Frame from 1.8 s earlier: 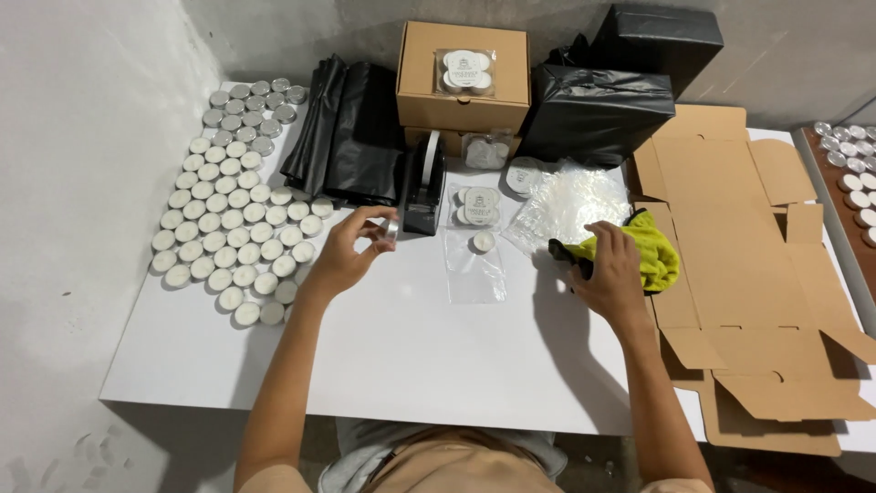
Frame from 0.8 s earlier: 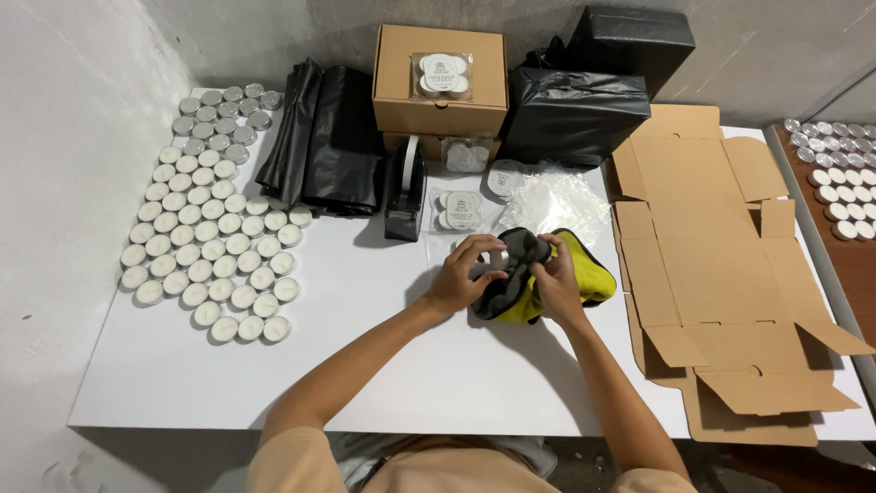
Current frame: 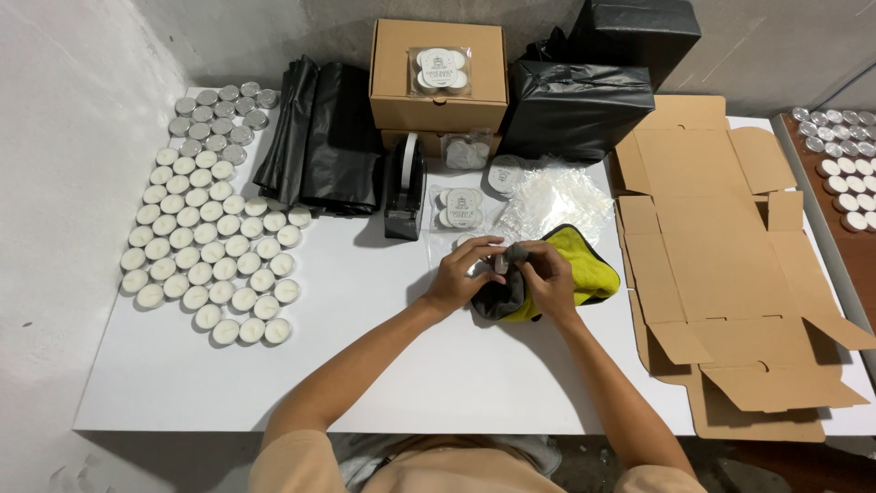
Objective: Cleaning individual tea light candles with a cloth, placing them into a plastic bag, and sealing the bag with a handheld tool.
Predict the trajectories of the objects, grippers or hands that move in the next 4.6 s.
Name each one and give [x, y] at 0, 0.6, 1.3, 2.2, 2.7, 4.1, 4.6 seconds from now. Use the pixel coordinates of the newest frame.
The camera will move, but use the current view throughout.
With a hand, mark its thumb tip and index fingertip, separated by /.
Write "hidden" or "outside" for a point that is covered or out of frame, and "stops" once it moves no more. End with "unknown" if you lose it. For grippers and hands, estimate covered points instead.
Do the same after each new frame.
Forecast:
left hand: [507, 274]/[505, 247] [502, 268]/[502, 245] [497, 262]/[493, 238] [499, 269]/[503, 242] [499, 263]/[507, 250] [497, 258]/[493, 238] [503, 263]/[501, 239]

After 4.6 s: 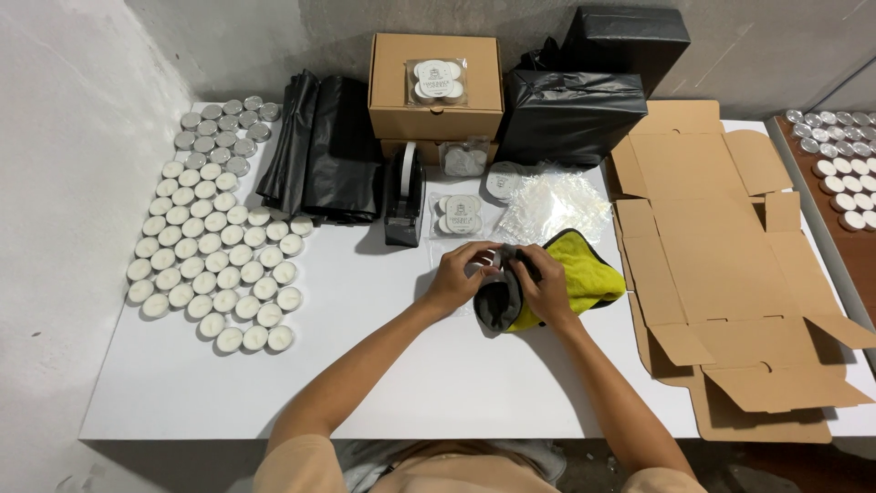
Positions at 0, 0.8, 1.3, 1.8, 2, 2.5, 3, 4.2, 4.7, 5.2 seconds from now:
left hand: [501, 267]/[499, 244] [503, 274]/[501, 244] [493, 260]/[488, 240] [491, 259]/[487, 241] [494, 260]/[495, 244] [500, 268]/[498, 242] [498, 265]/[498, 244] [500, 265]/[502, 244] [494, 262]/[491, 240] [491, 258]/[480, 244]
right hand: [517, 255]/[508, 249] [507, 266]/[501, 259] [506, 268]/[504, 256] [505, 270]/[507, 257] [511, 258]/[508, 249] [516, 255]/[506, 250] [512, 259]/[502, 255] [516, 253]/[509, 248] [504, 266]/[499, 262] [502, 271]/[499, 263]

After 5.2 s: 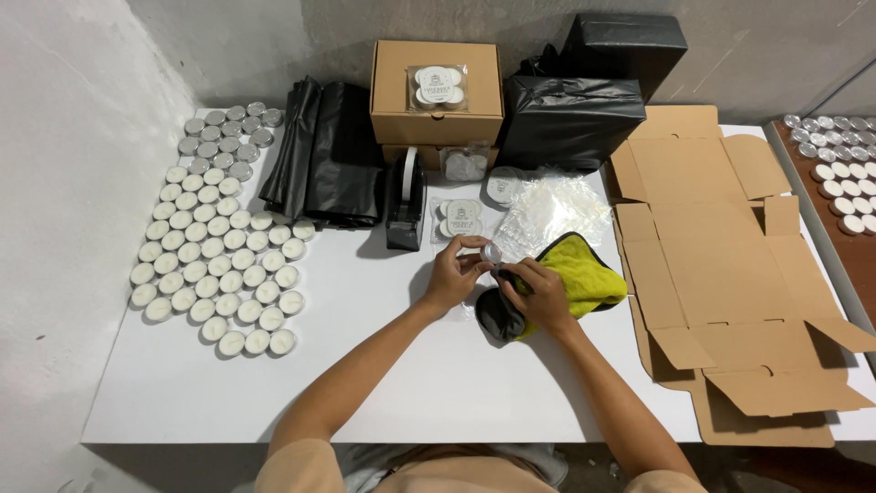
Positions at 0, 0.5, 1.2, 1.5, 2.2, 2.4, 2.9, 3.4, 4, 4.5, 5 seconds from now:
tea light candle in metal cup: [490, 253] [493, 258] [500, 266] [501, 268] [492, 255] [492, 255] [493, 254] [492, 255] [494, 256] stops
left hand: [492, 262]/[481, 248] [496, 267]/[488, 250] [505, 281]/[499, 246] [503, 280]/[502, 248] [492, 266]/[489, 243] [496, 267]/[492, 244] [493, 266]/[491, 243] [493, 265]/[492, 246] [495, 264]/[499, 244] [503, 274]/[499, 247] [504, 273]/[499, 246]
right hand: [503, 275]/[499, 267] [511, 262]/[510, 256] [514, 262]/[508, 258] [512, 268]/[506, 263] [505, 275]/[503, 265] [504, 275]/[505, 268] [507, 277]/[509, 269] [508, 270]/[505, 262] [507, 270]/[505, 273] [513, 257]/[509, 252] [514, 262]/[509, 253]

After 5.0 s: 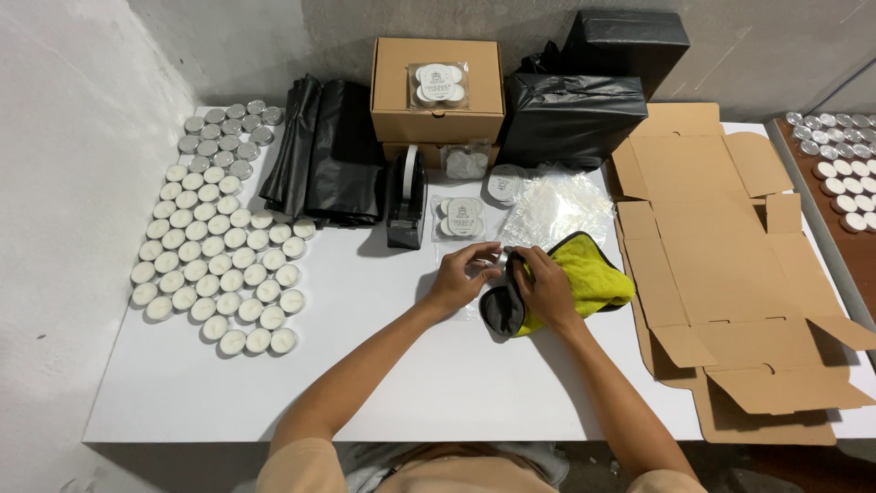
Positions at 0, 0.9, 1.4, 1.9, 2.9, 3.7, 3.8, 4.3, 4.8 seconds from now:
right hand: [516, 261]/[511, 252] [508, 274]/[500, 266] [504, 274]/[499, 266] [509, 270]/[506, 262] [510, 264]/[506, 256] stops

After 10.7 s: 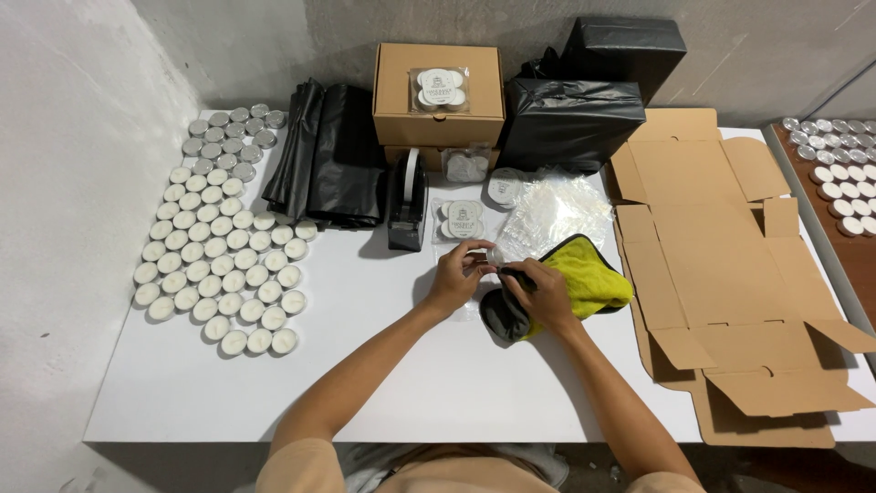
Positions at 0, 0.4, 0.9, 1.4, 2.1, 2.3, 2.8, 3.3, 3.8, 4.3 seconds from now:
left hand: [495, 265]/[490, 248] [504, 273]/[499, 254] [501, 272]/[502, 252] [499, 271]/[501, 252] [493, 262]/[490, 244] [492, 264]/[490, 245] [505, 278]/[503, 258] [502, 272]/[499, 252] [502, 271]/[497, 255] [503, 275]/[505, 257]
right hand: [506, 274]/[503, 266] [512, 261]/[514, 256] [517, 258]/[509, 254] [516, 260]/[510, 253] [508, 266]/[503, 262] [506, 272]/[501, 267] [515, 260]/[507, 256] [510, 263]/[511, 251] [506, 272]/[503, 265] [515, 269]/[517, 259]

